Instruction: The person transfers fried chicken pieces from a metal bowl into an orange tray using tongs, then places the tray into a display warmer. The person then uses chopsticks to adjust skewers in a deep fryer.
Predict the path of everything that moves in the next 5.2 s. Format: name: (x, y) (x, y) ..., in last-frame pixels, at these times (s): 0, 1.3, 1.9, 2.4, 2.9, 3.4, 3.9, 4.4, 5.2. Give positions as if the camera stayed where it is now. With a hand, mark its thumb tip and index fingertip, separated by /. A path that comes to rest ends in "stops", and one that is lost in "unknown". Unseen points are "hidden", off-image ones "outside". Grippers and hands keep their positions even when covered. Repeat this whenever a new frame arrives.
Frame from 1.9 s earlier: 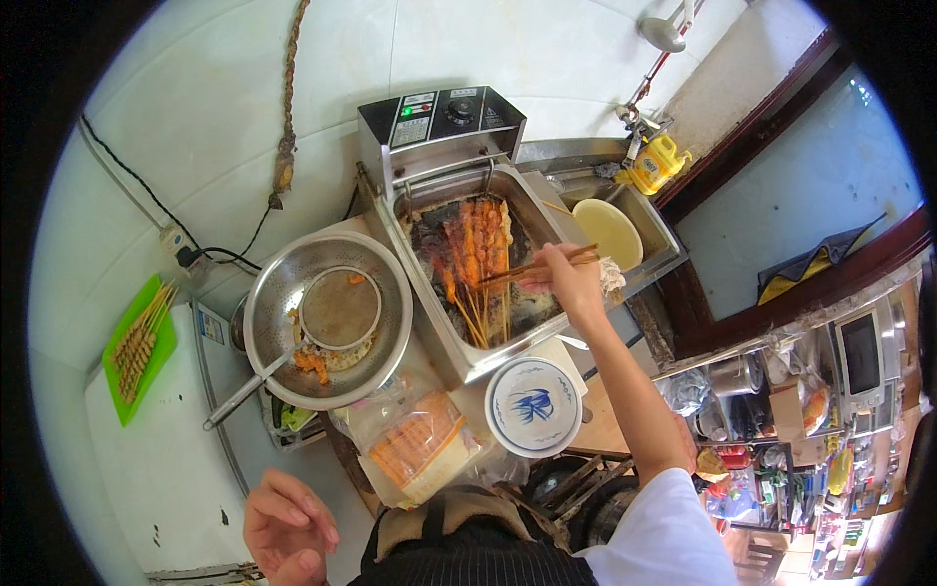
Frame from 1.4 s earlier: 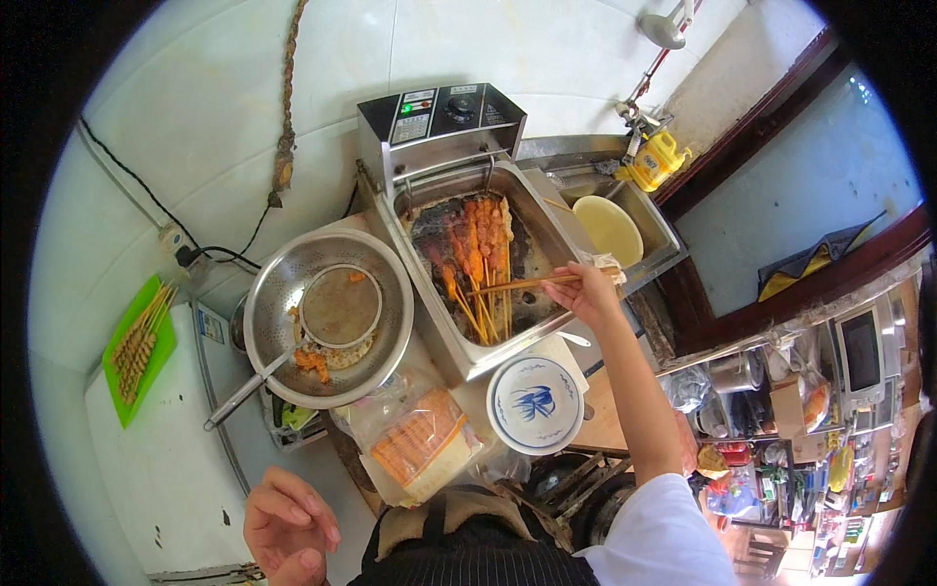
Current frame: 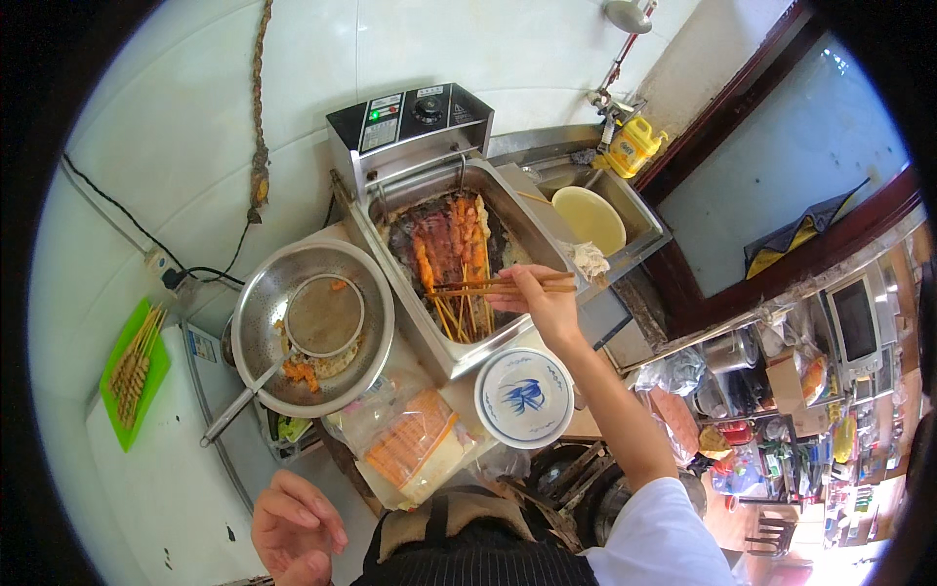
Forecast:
wooden chopsticks: (501, 287) (514, 252) (515, 256) (538, 237) (519, 240) (499, 240) (521, 219) (518, 196) (502, 212)
pale food skewer: (485, 237) (485, 237) (485, 237) (476, 234) (429, 251) (423, 247) stops
reddish meat skewer: (451, 246) (424, 255) (443, 243) stops
left hand: (322, 557)/(303, 513) (329, 561)/(310, 518) (325, 551)/(308, 511) (315, 544)/(300, 501) (320, 543)/(305, 504) (321, 556)/(302, 515) (322, 548)/(304, 509) (331, 529)/(312, 491) (317, 518)/(298, 481)
right hand: (518, 265)/(505, 273) (527, 232)/(518, 243) (528, 232)/(519, 245) (558, 220)/(551, 229) (528, 218)/(521, 230) (502, 214)/(495, 235) (523, 200)/(519, 213) (517, 176)/(511, 189) (496, 201)/(504, 209)

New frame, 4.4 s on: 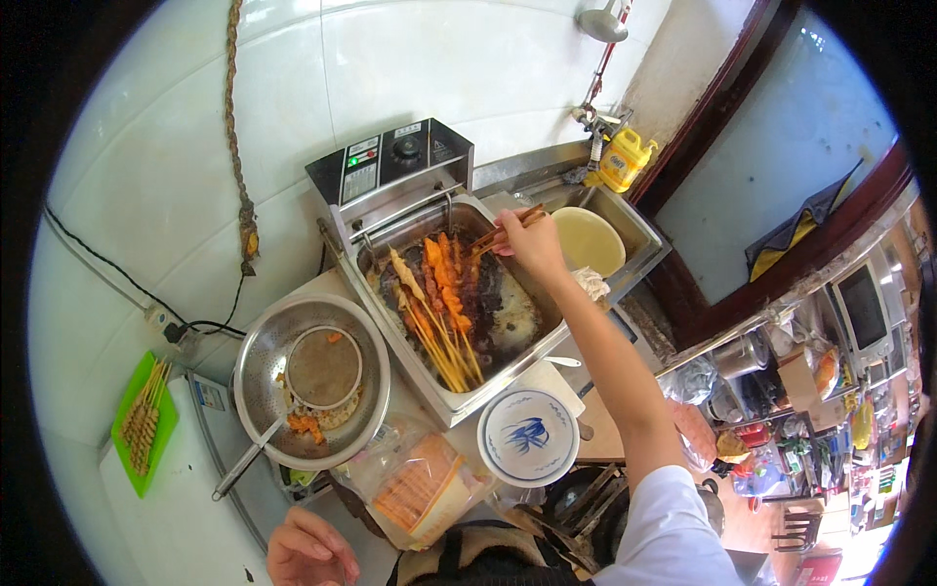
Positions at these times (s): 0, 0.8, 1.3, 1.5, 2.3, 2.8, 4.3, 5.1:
wooden chopsticks: (507, 231) (493, 249) (526, 303) (517, 306) (490, 286) (495, 280) (529, 294) (496, 306)
pale food skewer: (416, 292) (416, 292) (416, 292) (416, 292) (416, 292) (416, 292) (457, 286) (479, 275)
left hand: (336, 585)/(317, 549) (322, 576)/(304, 540) outside/(296, 555) outside/(304, 563) outside outside/(327, 584) outside outside/(347, 585)
right hand: (504, 212)/(499, 225) (485, 239)/(494, 245) (545, 272)/(537, 285) (541, 280)/(530, 291) (512, 263)/(501, 273) (510, 259)/(499, 269) (562, 287)/(550, 290) (506, 276)/(497, 295)

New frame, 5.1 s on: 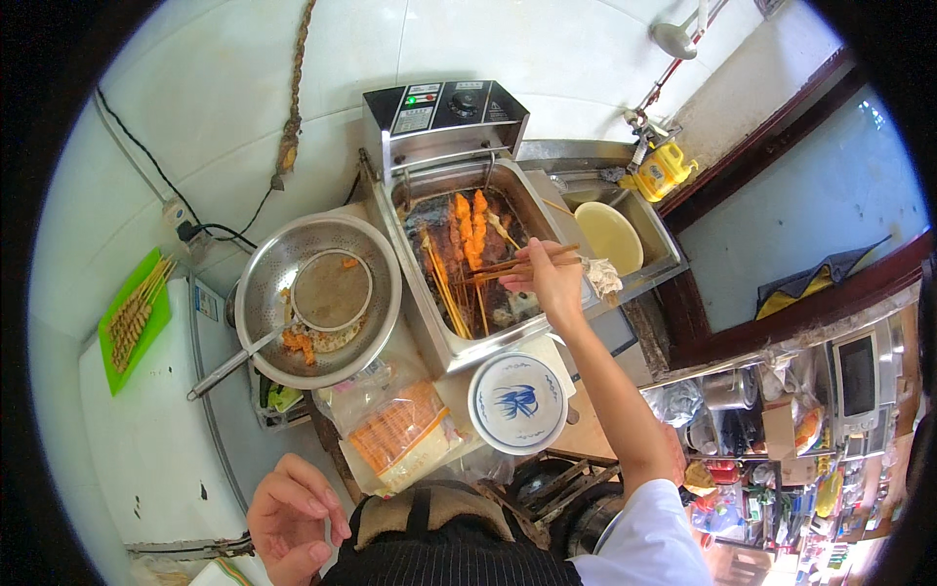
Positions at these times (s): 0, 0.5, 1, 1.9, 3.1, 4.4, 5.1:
wooden chopsticks: (518, 265) (518, 263) (507, 265) (531, 241) (530, 245) (529, 272) (539, 273)
left hand: (327, 546)/(312, 505) (309, 545)/(297, 504) (313, 548)/(299, 503) (316, 540)/(300, 500) (312, 510)/(298, 471) (323, 531)/(311, 488) (318, 533)/(305, 490)
right hand: (534, 238)/(521, 255) (541, 240)/(531, 249) (538, 241)/(523, 253) (547, 215)/(533, 228) (527, 224)/(521, 243) (540, 250)/(524, 259) (546, 251)/(531, 260)

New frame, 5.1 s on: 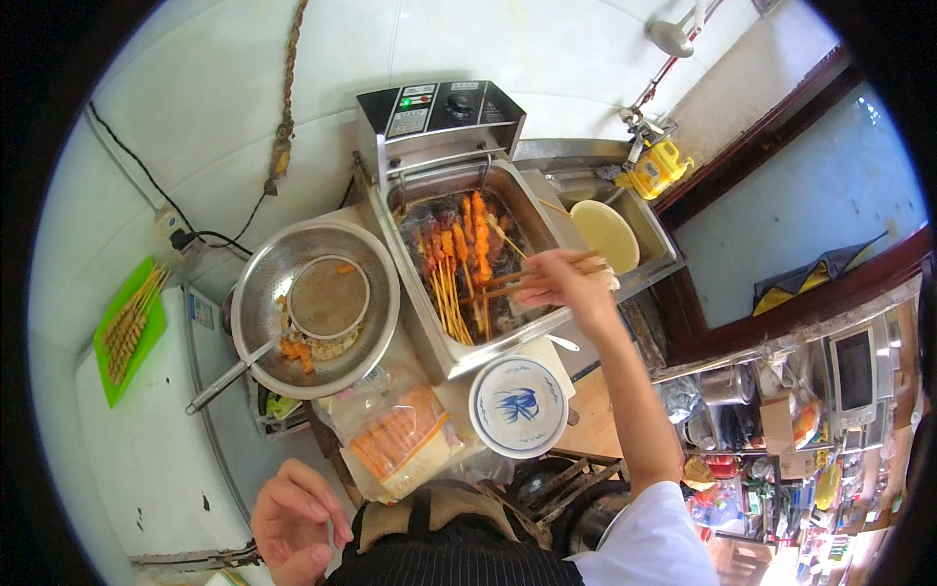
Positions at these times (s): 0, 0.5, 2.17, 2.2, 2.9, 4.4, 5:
wooden chopsticks: (539, 277) (539, 273) (517, 181) (518, 185) (522, 213) (457, 196) (466, 196)
left hand: (329, 550)/(312, 506) (336, 549)/(319, 505) (325, 521)/(315, 484) (327, 518)/(318, 481) (339, 524)/(328, 486) (291, 499)/(287, 467) (298, 495)/(288, 462)
right hand: (546, 255)/(530, 264) (542, 251)/(533, 264) (499, 172)/(500, 187) (508, 173)/(510, 188) (523, 190)/(521, 203) (452, 181)/(460, 196) (456, 178)/(455, 190)

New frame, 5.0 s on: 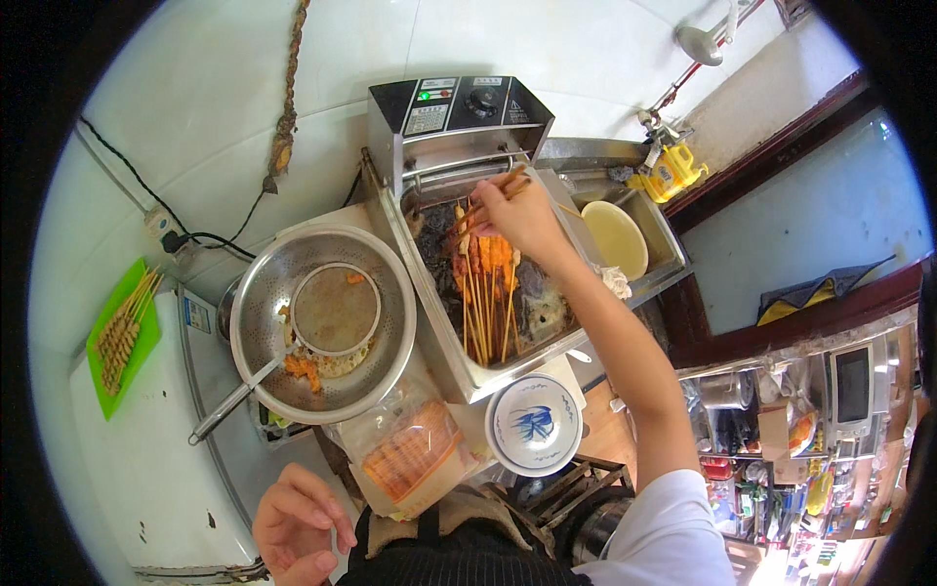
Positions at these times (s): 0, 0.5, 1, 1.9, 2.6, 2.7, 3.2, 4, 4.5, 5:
wooden chopsticks: (489, 205) (574, 265) (584, 263) (552, 235) (546, 190) (537, 183) (524, 185) (575, 241) (566, 243) (535, 222)
pale food skewer: (514, 271) (514, 271) (538, 268) (542, 253) (547, 252) (547, 252) (547, 252) (547, 252) hidden hidden
orange chicken skewer: (501, 255) (501, 255) (501, 255) (501, 255) (519, 248) stops
left hand: (335, 558)/(316, 517) (353, 571)/(334, 525) (370, 576)/(349, 532) (373, 550)/(351, 505) (355, 541)/(335, 503) (355, 538)/(335, 501) (349, 527)/(331, 492) (363, 533)/(344, 492) (366, 551)/(346, 512) (362, 557)/(342, 516)
right hand: (480, 185)/(477, 197) (595, 246)/(585, 254) (605, 245)/(592, 252) (548, 222)/(549, 231) (539, 176)/(540, 185) (536, 166)/(534, 176) (521, 172)/(519, 189) (570, 221)/(575, 232) (568, 216)/(565, 236) (536, 202)/(534, 211)

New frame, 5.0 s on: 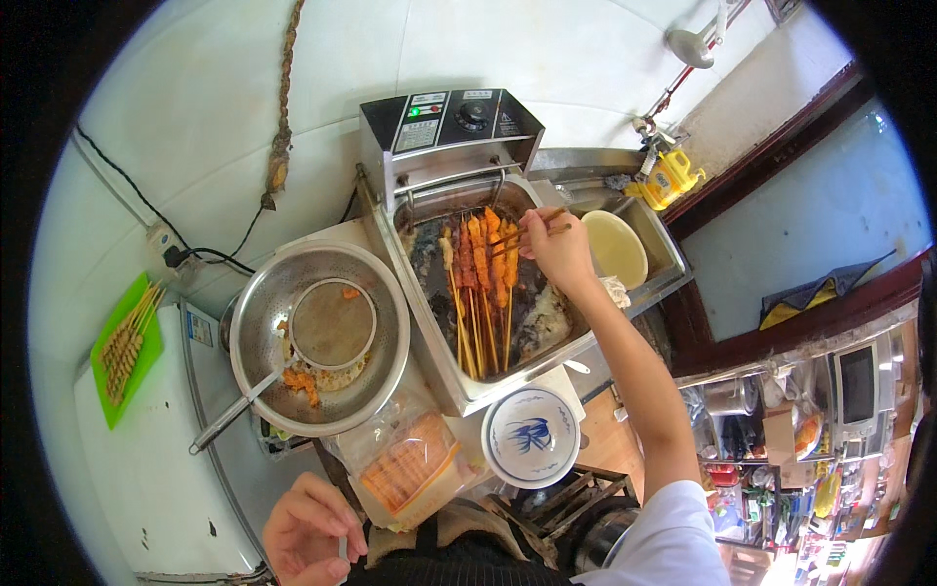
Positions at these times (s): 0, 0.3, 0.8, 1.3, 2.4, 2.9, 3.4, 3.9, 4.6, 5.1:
wooden chopsticks: (527, 234) (537, 239) (546, 285) (544, 286) (514, 296) (519, 292) (521, 292) (549, 289) (533, 284) (526, 293)
left hand: (349, 564)/(332, 525) (339, 564)/(324, 526) (356, 571)/(338, 532) outside/(346, 566) outside outside outside/(367, 582) outside/(366, 580) outside/(364, 581) outside
right hand: (528, 215)/(527, 224) (551, 213)/(539, 230) (577, 260)/(562, 273) (586, 273)/(572, 277) (536, 275)/(528, 280) (538, 269)/(528, 275) (540, 269)/(529, 275) (570, 270)/(560, 277) (562, 267)/(549, 271) (551, 277)/(543, 282)

